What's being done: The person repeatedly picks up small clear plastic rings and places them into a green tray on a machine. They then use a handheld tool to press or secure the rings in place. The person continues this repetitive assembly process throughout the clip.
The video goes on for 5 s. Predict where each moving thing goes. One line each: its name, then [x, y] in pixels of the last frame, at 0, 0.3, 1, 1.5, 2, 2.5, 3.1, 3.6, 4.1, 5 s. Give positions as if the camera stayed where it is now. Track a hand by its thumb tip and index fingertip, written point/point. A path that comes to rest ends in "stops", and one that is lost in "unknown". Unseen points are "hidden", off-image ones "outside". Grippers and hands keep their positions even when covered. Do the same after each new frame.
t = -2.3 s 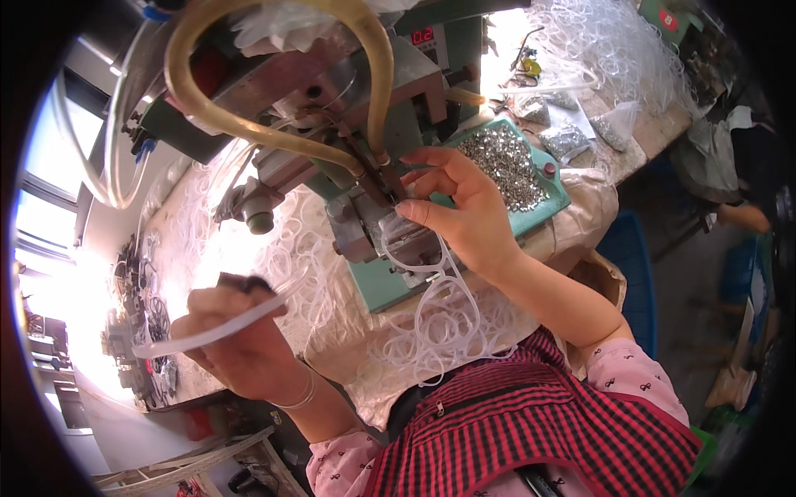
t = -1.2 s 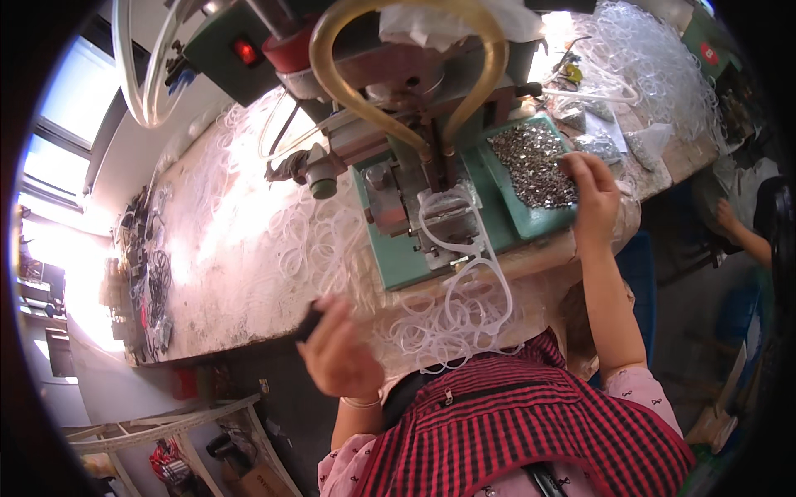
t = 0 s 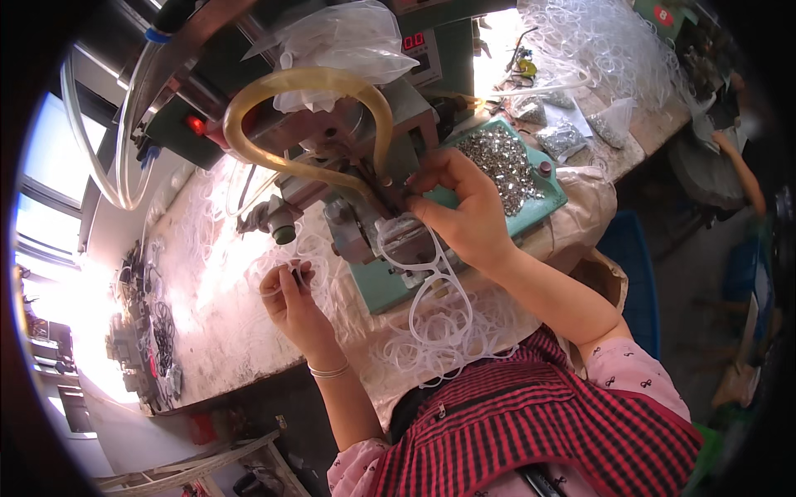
clear plastic eyeglass frame: [284, 280] [232, 278] [434, 269] [432, 270] [432, 270] [432, 270] hidden hidden hidden hidden
clear plastic eyeglass frame: hidden hidden hidden hidden [249, 269] [258, 282] [431, 291] [438, 272] [429, 270] [429, 270]
left hand: [277, 274]/[278, 270] [258, 267]/[252, 253] [447, 293]/[444, 272] [307, 261]/[325, 245] [255, 257]/[249, 251] [254, 278]/[264, 266] [428, 271]/[452, 276] [430, 259]/[467, 256] [325, 296]/[318, 302] [294, 279]/[297, 297]
right hand: [412, 207]/[414, 170] [398, 234]/[404, 176] [502, 167]/[498, 159] [483, 181]/[478, 173] [510, 222]/[511, 208] [410, 206]/[415, 165] [505, 188]/[508, 178] [494, 175]/[498, 166] [489, 165]/[490, 161] [413, 201]/[411, 175]

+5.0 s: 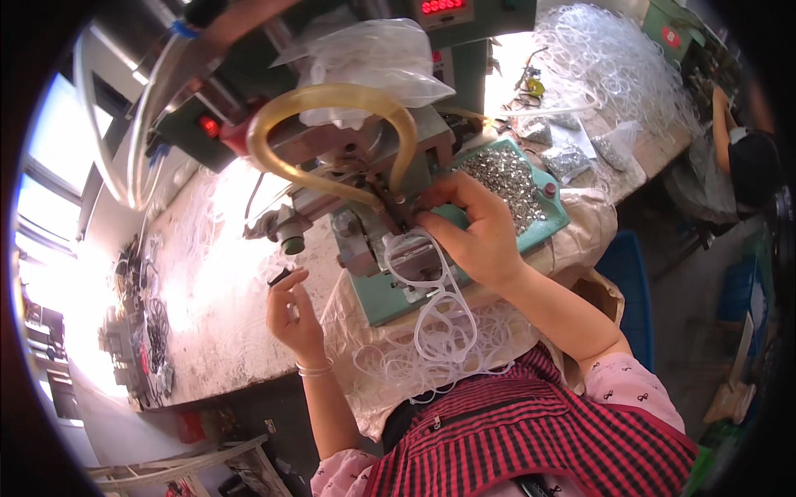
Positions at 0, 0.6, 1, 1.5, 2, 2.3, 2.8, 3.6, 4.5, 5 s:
clear plastic eyeglass frame: hidden [433, 286] [423, 259] [443, 286] [443, 286] [443, 286] [443, 286] hidden hidden hidden
clear plastic eyeglass frame: hidden hidden hidden hidden hidden [295, 347] [259, 302] [438, 285] stops
left hand: [297, 283]/[300, 302] [470, 345]/[433, 346] [486, 330]/[458, 328] [331, 373]/[324, 362] [385, 386]/[375, 380] [246, 352]/[261, 356] [237, 302]/[260, 278] [415, 259]/[441, 279] [277, 276]/[275, 287] [282, 267]/[288, 262]
right hand: [425, 215]/[425, 190] [497, 206]/[499, 188] [520, 178]/[522, 172] [534, 190]/[531, 181] [524, 192]/[523, 184] [482, 225]/[479, 212] [415, 226]/[417, 186] [531, 196]/[531, 193] [521, 203]/[518, 193] [434, 205]/[437, 177]

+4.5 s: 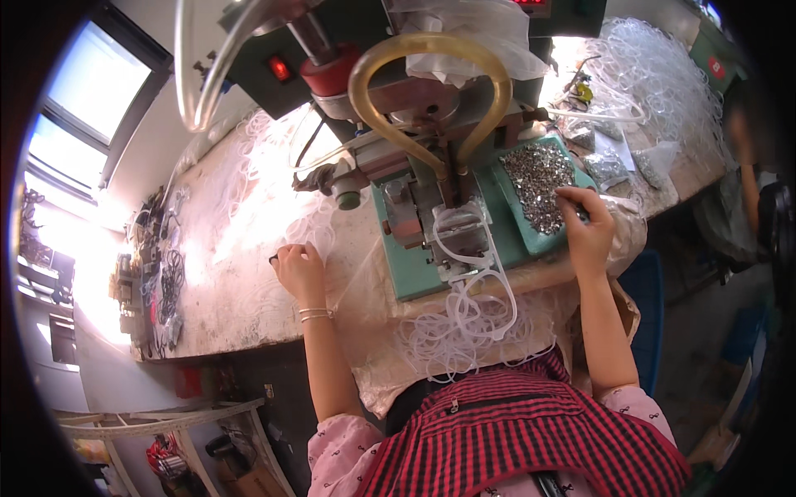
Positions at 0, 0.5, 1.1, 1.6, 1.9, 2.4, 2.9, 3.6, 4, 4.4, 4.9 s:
clear plastic eyeglass frame: hidden [310, 237] [284, 227] [486, 267] [482, 266] [482, 266] [482, 266] [474, 268] hidden hidden hidden
clear plastic eyeglass frame: hidden hidden hidden hidden hidden hidden [306, 225] [276, 201] [487, 265] stops
left hand: [307, 238]/[302, 249] [321, 226]/[327, 222] [299, 230]/[304, 200] [481, 283]/[490, 272] [440, 316]/[440, 303] [318, 248]/[311, 260] [310, 213]/[315, 210] [287, 211]/[297, 189] [481, 279]/[486, 270] [386, 301]/[383, 290] [350, 174]/[343, 164]
right hand: [564, 201]/[562, 192] [486, 186]/[493, 160] [462, 212]/[479, 159] [543, 199]/[545, 190] [544, 181]/[547, 173] [538, 182]/[539, 171] [507, 196]/[508, 174] [458, 224]/[465, 177] [551, 197]/[553, 192] [533, 186]/[533, 181] [543, 176]/[540, 165]

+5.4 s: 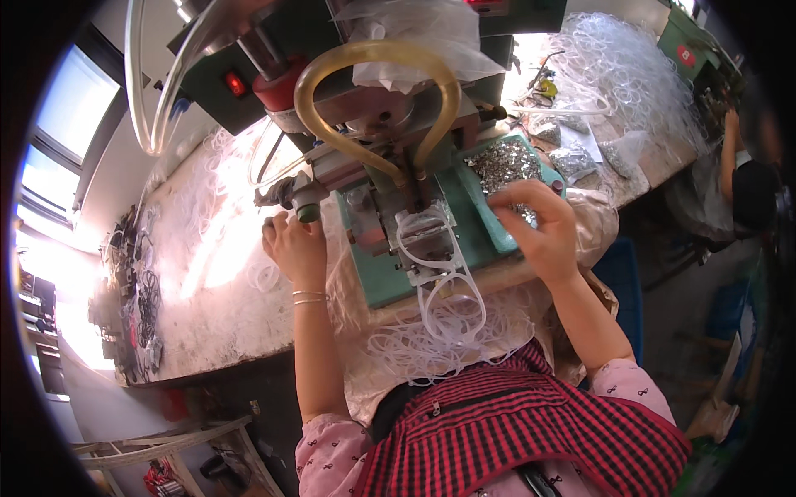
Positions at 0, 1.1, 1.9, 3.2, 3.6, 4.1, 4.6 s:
clear plastic eyeglass frame: [279, 239] [446, 265] [450, 259] [445, 269] [445, 269] hidden hidden
clear plastic eyeglass frame: hidden hidden hidden hidden [311, 254] [450, 259] [451, 268]
left hand: [318, 223]/[304, 227] [456, 289]/[449, 277] [449, 282]/[457, 263] [271, 227]/[271, 221] [292, 253]/[296, 244] [450, 284]/[458, 271] [326, 317]/[316, 307]
right hand: [501, 213]/[497, 203] [505, 193]/[508, 188] [523, 168]/[525, 162] [453, 205]/[454, 175] [417, 208]/[425, 161] [509, 194]/[511, 181] [534, 185]/[530, 182]

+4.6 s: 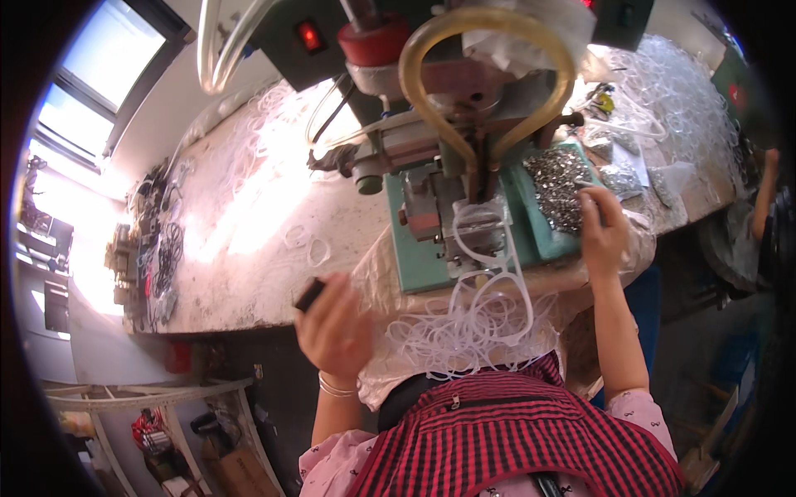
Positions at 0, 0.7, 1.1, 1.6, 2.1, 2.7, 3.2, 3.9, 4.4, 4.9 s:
clear plastic eyeglass frame: [306, 242] [314, 223] [318, 244] [323, 239] [342, 290] [344, 301] [366, 247] [498, 264] stops
clear plastic eyeglass frame: hidden hidden hidden [274, 197] [305, 238] [327, 263] [317, 208] hidden hidden hidden
left hand: [358, 297]/[351, 286] [281, 229]/[279, 212] [321, 230]/[313, 216] [322, 222]/[319, 179] [356, 232]/[357, 208] [331, 280]/[325, 248] [377, 205]/[364, 177] [477, 285]/[478, 274] [467, 332]/[473, 321] [546, 342]/[546, 336]
right hand: [582, 197]/[578, 193] [596, 221]/[596, 212] [494, 197]/[500, 174] [474, 204]/[485, 162] [565, 182]/[567, 178] [482, 200]/[487, 178] [484, 206]/[502, 147] [557, 192]/[560, 186] [582, 197]/[580, 190] [580, 214]/[578, 201]

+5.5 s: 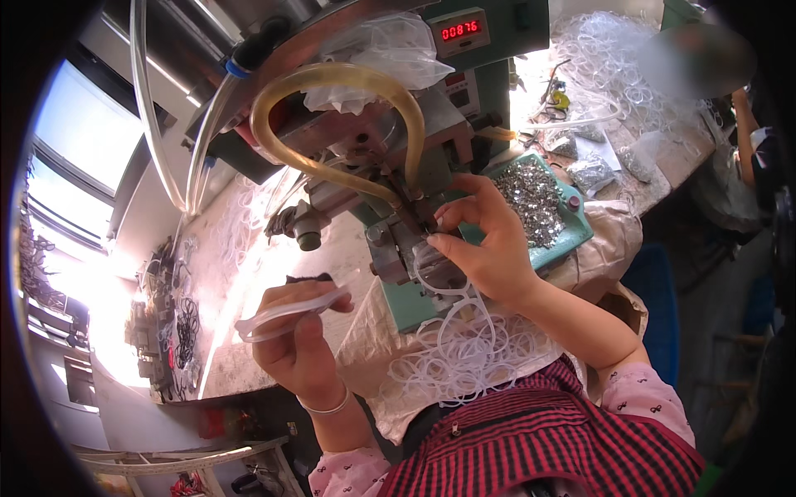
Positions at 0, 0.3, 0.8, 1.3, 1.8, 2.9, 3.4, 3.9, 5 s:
clear plastic eyeglass frame: [292, 313] [306, 269] [527, 304] [601, 311] [438, 392] [578, 336] [268, 339] hidden hidden
small bunch of clear eyeglass frames: [460, 360] [460, 360] [461, 361] [612, 322] hidden hidden hidden hidden hidden
large pile of clear eyeglass frames: [243, 224] [243, 224] [243, 224] [243, 224] [243, 224] [243, 224] [243, 224] [243, 224] [282, 236]
beige woven sack: [619, 313] [619, 313] [604, 346] [613, 341] [610, 325] [610, 325] [610, 325] hidden hidden
left hand: [312, 298]/[312, 279] [315, 285]/[329, 272] [400, 375]/[407, 366] [605, 323]/[605, 319] [441, 384]/[442, 388] [574, 342]/[562, 316] [252, 325]/[269, 327] [217, 249]/[216, 246] [273, 312]/[268, 299]
right hand: [441, 236]/[451, 184] [443, 256]/[452, 198] [634, 322]/[647, 308] [662, 310]/[660, 309] [566, 328]/[564, 312] [485, 344]/[492, 338] [560, 238]/[572, 255] [286, 253]/[288, 256] [288, 166]/[294, 160]

